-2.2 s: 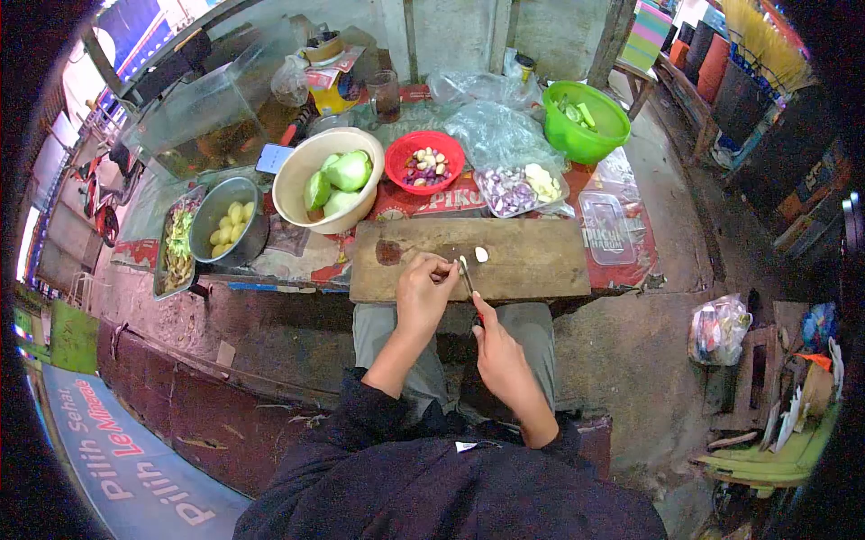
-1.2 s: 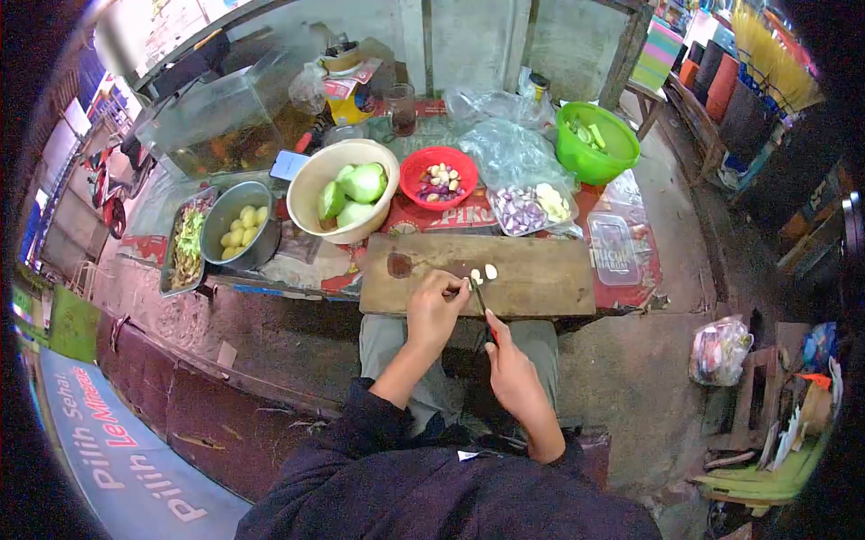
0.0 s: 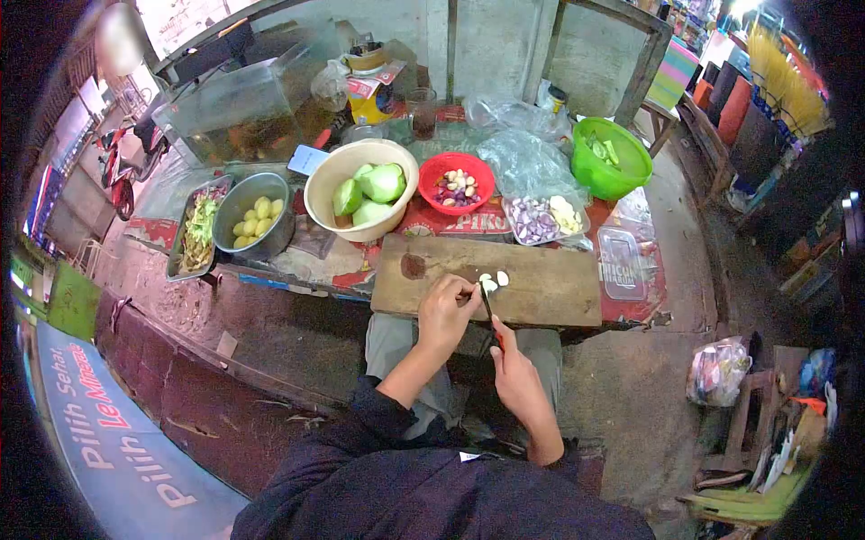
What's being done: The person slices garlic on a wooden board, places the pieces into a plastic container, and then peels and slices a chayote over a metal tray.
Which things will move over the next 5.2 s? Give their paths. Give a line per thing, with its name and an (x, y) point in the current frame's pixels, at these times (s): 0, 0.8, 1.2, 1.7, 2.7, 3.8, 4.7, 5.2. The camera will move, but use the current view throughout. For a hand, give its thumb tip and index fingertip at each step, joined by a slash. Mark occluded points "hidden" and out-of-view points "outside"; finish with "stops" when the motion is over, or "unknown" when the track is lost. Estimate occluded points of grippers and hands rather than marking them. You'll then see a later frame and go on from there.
left hand: (477, 291)/(468, 292) (476, 294)/(468, 294) (477, 295)/(468, 295) (476, 294)/(468, 294) (476, 295)/(469, 296) (473, 297)/(467, 294) (453, 175)/(457, 169) (449, 190)/(450, 177)
right hand: (495, 348)/(498, 318) (495, 350)/(498, 321) (495, 349)/(498, 319) (498, 350)/(500, 319) (498, 350)/(501, 320) (492, 348)/(495, 319) (510, 337)/(513, 311) (511, 336)/(512, 308)

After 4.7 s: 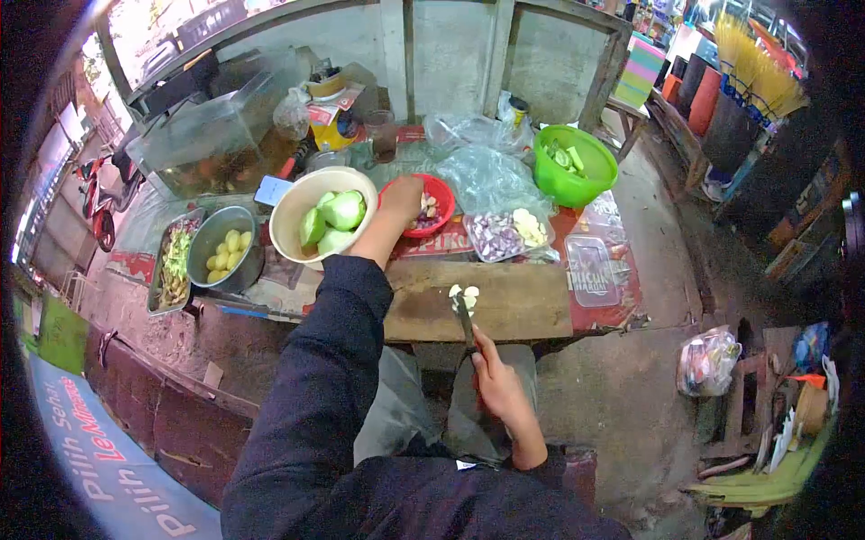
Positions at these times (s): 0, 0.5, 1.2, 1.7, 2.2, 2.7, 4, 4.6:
red-handled knife: (468, 328) (466, 329) (464, 331) (468, 330) (470, 338) (466, 337) (463, 330) (446, 331)
peeled garlic clove: hidden hidden hidden hidden hidden (425, 196) (431, 303) (432, 302)
left hand: (414, 197)/(417, 190) (410, 212)/(411, 199) (417, 229)/(410, 221) (430, 294)/(421, 291) (421, 192)/(415, 186) (432, 197)/(422, 188) (429, 303)/(424, 302) (430, 304)/(425, 305)
right hand: (478, 355)/(479, 329) (478, 354)/(477, 326) (476, 355)/(474, 328) (475, 360)/(478, 336) (478, 360)/(481, 335) (474, 361)/(477, 337) (469, 365)/(473, 332) (454, 371)/(456, 336)

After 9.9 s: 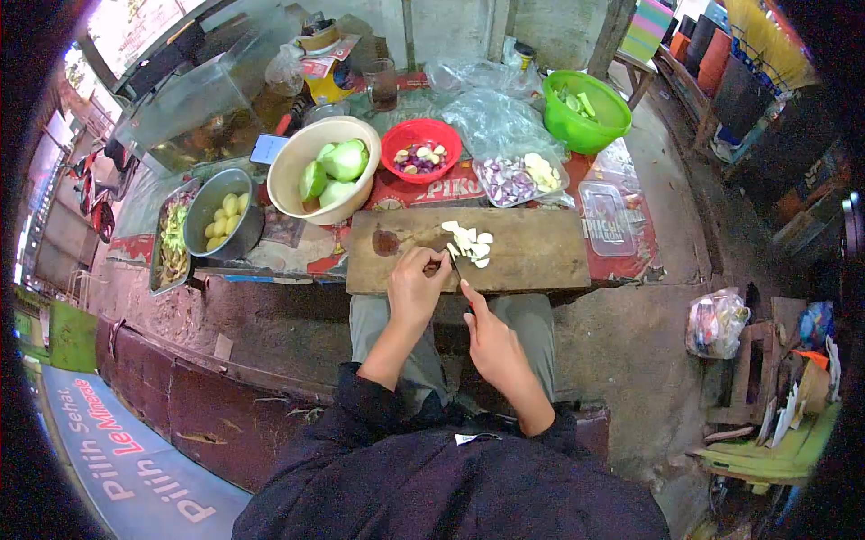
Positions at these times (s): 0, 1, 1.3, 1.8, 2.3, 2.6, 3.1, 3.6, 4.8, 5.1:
red-handled knife: (459, 277) (458, 277) (457, 277) (458, 278) (456, 280) (456, 281) (469, 277) (468, 292) (486, 311) (505, 324)
clear plastic container of sliced shallots and garlic: (520, 177) (520, 177) (520, 177) (520, 177) (520, 177) (520, 177) (520, 177) (522, 179) (421, 216) (397, 315)
left hand: (446, 257)/(437, 260) (444, 260)/(435, 263) (444, 261)/(435, 262) (443, 262)/(434, 262) (443, 265)/(434, 264) (443, 264)/(433, 263) (440, 258)/(431, 259) (484, 176)/(466, 188) (378, 251)/(380, 245) (373, 367)/(369, 333)
right hand: (470, 317)/(470, 285) (470, 317)/(468, 287) (469, 316)/(467, 287) (470, 315)/(469, 283) (467, 318)/(465, 287) (467, 319)/(466, 289) (476, 312)/(476, 279) (474, 321)/(475, 291) (499, 329)/(498, 338) (520, 339)/(519, 345)

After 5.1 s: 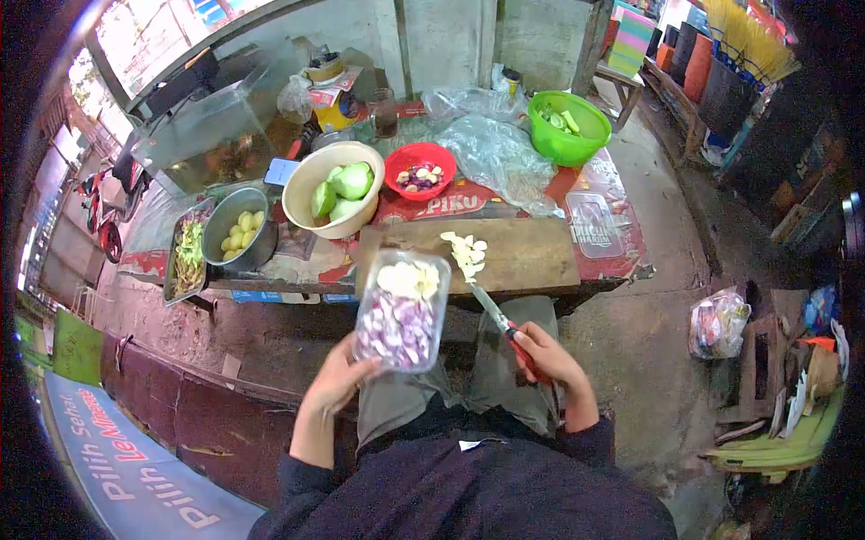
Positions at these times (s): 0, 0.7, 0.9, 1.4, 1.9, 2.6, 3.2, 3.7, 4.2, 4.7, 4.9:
red-handled knife: (501, 321) (505, 252) (503, 271) (499, 254) (488, 280) (506, 302) (489, 315) (534, 295) (530, 233) stops
clear plastic container of sliced shallots and garlic: (401, 310) (478, 339) (473, 339) (457, 343) (452, 344) (453, 342) (460, 352) (446, 339) (442, 314) (432, 276) (442, 268)
pile of garlic slices: (466, 252) (467, 254) (462, 271) (453, 264) (456, 289) (455, 312) hidden hidden hidden hidden hidden
left hand: (381, 359)/(376, 331) (470, 379)/(466, 361) (464, 377)/(463, 360) (448, 384)/(451, 367) (440, 388)/(445, 367) (445, 384)/(449, 364) (448, 397)/(450, 375) (435, 391)/(435, 366) (430, 367)/(429, 346) (430, 320)/(407, 298) (439, 314)/(417, 289)
right hand: (516, 334)/(516, 342) (528, 260)/(516, 245) (529, 276)/(516, 265) (525, 263)/(512, 248) (515, 283)/(502, 274) (537, 308)/(521, 295) (526, 321)/(508, 310) (569, 306)/(555, 288) (554, 230)/(556, 215) (587, 249)/(631, 215) (611, 237)/(639, 209)

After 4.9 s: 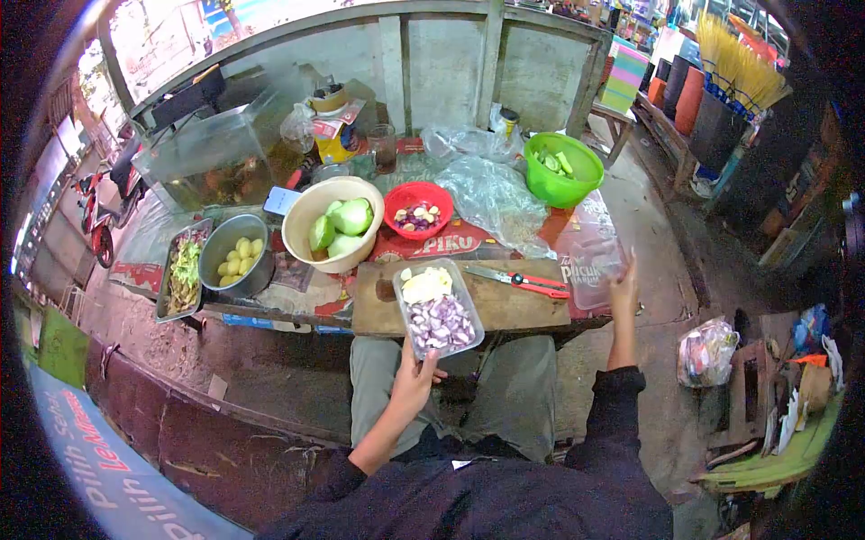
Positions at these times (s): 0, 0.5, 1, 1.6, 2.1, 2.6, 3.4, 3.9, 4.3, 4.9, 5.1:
clear plastic container of sliced shallots and garlic: (438, 308) (451, 297) (457, 296) (464, 290) (468, 291) (468, 291) (472, 280) (476, 281) (477, 279) (472, 276) (465, 275)
clear plastic lid: (596, 270) (468, 286) (458, 290) (465, 286) (468, 286) (471, 289) (471, 275) (475, 277) (477, 275) (473, 273) (465, 272)
left hand: (433, 352)/(412, 326) (435, 333)/(440, 320) (428, 331)/(449, 325) (446, 334)/(441, 316) (425, 317)/(443, 321) (451, 270)/(454, 247) (468, 267)/(471, 238) (478, 272)/(485, 248) (474, 266)/(482, 242) (462, 255)/(469, 234) (405, 309)/(418, 281)
right hand: (600, 276)/(629, 249) (447, 316)/(438, 294) (445, 334)/(447, 304) (453, 321)/(447, 296) (454, 328)/(448, 298) (445, 335)/(445, 302) (460, 307)/(494, 265) (462, 310)/(491, 259) (475, 292)/(503, 256) (474, 297)/(497, 258) (469, 299)/(495, 259)

